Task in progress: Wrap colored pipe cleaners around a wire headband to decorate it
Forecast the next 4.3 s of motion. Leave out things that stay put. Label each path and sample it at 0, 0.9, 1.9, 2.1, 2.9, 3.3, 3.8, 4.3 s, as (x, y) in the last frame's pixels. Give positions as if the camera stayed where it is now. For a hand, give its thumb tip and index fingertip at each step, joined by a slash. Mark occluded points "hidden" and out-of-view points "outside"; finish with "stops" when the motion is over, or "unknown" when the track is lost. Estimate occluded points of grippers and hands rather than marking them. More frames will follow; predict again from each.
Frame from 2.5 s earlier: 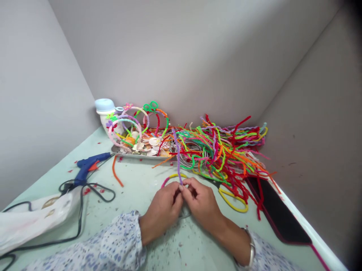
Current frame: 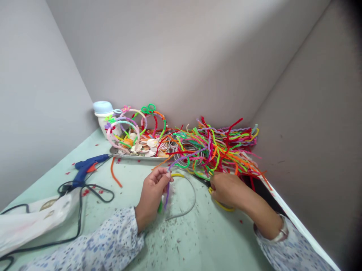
purple pipe cleaner: (170, 170) (185, 181) (174, 172) (169, 172) (164, 167) (158, 161) (148, 152) (163, 166)
partly wrapped wire headband: (179, 196) (176, 189) (213, 174) (219, 172) (230, 156) (232, 151) (182, 199) (172, 214)
scissors with red and yellow handles: (216, 190) (200, 192) (180, 191) (177, 187) (170, 177) (163, 167) (150, 155) (167, 175)
red pipe cleaner: hidden (223, 212) (176, 232) (175, 229) (169, 220) (161, 213) (150, 203) (158, 214)
pile of colorful pipe cleaners: (218, 150) (218, 150) hidden hidden (223, 145) stops
left hand: (172, 173)/(170, 174) (191, 194)/(191, 195) (180, 180)/(174, 184) (177, 177)/(172, 181) (171, 167)/(168, 170) (162, 157)/(161, 156) (148, 144)/(148, 142) (168, 164)/(164, 165)
right hand: (218, 188)/(215, 189) (200, 187)/(197, 190) unknown

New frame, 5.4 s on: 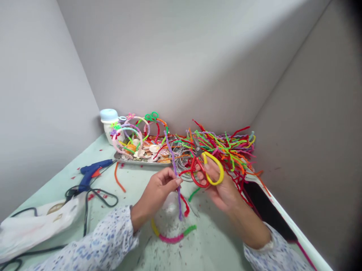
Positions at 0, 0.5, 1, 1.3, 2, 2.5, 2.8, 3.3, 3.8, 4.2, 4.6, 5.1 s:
purple pipe cleaner: (175, 172) (200, 129) (183, 152) (179, 172) (186, 173) (185, 174) stops
scissors with red and yellow handles: (203, 163) (249, 151) (219, 174) (197, 192) (194, 193) (194, 193) (195, 194) (195, 196) (195, 197) (195, 197) (196, 198) (211, 180)
red pipe cleaner: (185, 200) (203, 117) hidden hidden hidden hidden hidden hidden hidden hidden hidden hidden
left hand: (183, 181)/(178, 183) (202, 128)/(199, 131) (187, 161)/(185, 163) (182, 178)/(181, 176) (184, 185)/(187, 180) (185, 186)/(187, 183) (184, 185)/(187, 187) (181, 185)/(185, 188) (180, 186)/(184, 190) (180, 185)/(183, 189) (181, 186)/(185, 188) (181, 182)/(182, 178)
right hand: (204, 165)/(203, 161) (241, 145)/(239, 145) (205, 171)/(206, 159) (195, 194)/(193, 180) (199, 196)/(193, 180) (198, 196)/(193, 180) (193, 195)/(192, 181) (189, 198)/(190, 183) (188, 199)/(191, 186) (188, 199)/(190, 188) (187, 198)/(191, 192) (206, 179)/(209, 174)

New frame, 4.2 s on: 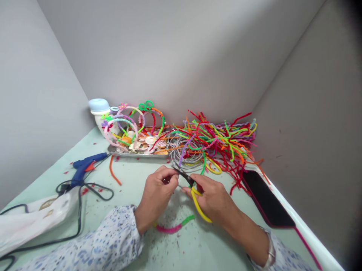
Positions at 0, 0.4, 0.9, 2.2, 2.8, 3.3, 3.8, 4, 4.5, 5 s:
purple pipe cleaner: (180, 164) (181, 165) (180, 164) (210, 161) (221, 157) (219, 157) (221, 156) (222, 156) (223, 160) (224, 159)
scissors with red and yellow handles: (193, 188) (193, 188) (209, 170) (223, 191) stops
left hand: (176, 176)/(180, 180) (178, 177)/(182, 179) (177, 173)/(179, 169) (195, 191)/(196, 195) (200, 198)/(203, 201) (195, 194)/(201, 198) (195, 195)/(197, 197) (195, 196)/(200, 205) (197, 200)/(193, 214) (190, 194)/(192, 202)
right hand: (185, 190)/(187, 179) (184, 189)/(188, 183) (204, 170)/(207, 164) (210, 157)/(209, 165) (224, 152)/(225, 155) (220, 153)/(221, 156) (224, 151)/(224, 154) (224, 152)/(224, 155) (227, 150)/(229, 154) (230, 150)/(230, 153)

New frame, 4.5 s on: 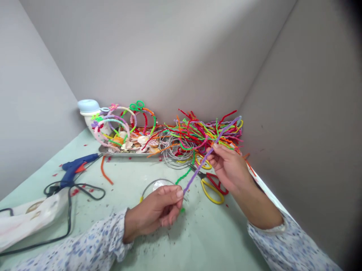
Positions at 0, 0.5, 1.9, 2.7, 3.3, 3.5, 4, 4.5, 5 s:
left hand: (185, 192)/(181, 205) (178, 187)/(180, 195) (179, 184)/(172, 201) (176, 178)/(177, 194) (179, 182)/(175, 201) (180, 183)/(180, 200) (186, 189)/(195, 206) (179, 184)/(191, 197) (188, 197)/(193, 215)

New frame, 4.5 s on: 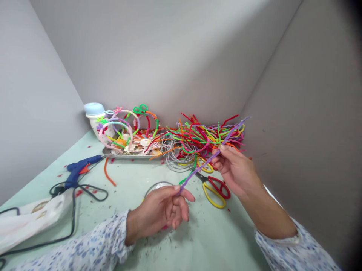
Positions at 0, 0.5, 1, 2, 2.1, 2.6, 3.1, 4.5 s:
purple pipe cleaner: (214, 156) (212, 158) (203, 160) (175, 213) (175, 212) (177, 215) (179, 223) (198, 222)
left hand: (181, 188)/(193, 201) (191, 201)/(196, 218) (194, 205)/(205, 222) (168, 167)/(171, 166) (165, 163)/(169, 165) (162, 161)/(163, 163) (170, 172)/(171, 172) (174, 176)/(174, 179)
right hand: (219, 147)/(219, 151) (216, 147)/(218, 152) (202, 157)/(202, 161) (170, 196)/(174, 203) (170, 200)/(173, 207) (172, 204)/(177, 209) (169, 193)/(170, 201) (174, 182)/(174, 188)

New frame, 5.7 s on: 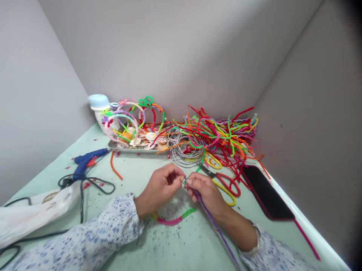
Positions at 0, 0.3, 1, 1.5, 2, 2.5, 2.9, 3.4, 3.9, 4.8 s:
left hand: (183, 178)/(185, 180) (182, 178)/(182, 179) (179, 182)/(182, 184) (186, 179)/(187, 181) (180, 179)/(182, 181) (179, 179)/(181, 180) (184, 179)/(186, 179) (180, 183)/(181, 183) (182, 184)/(183, 184) (179, 187)/(180, 186)

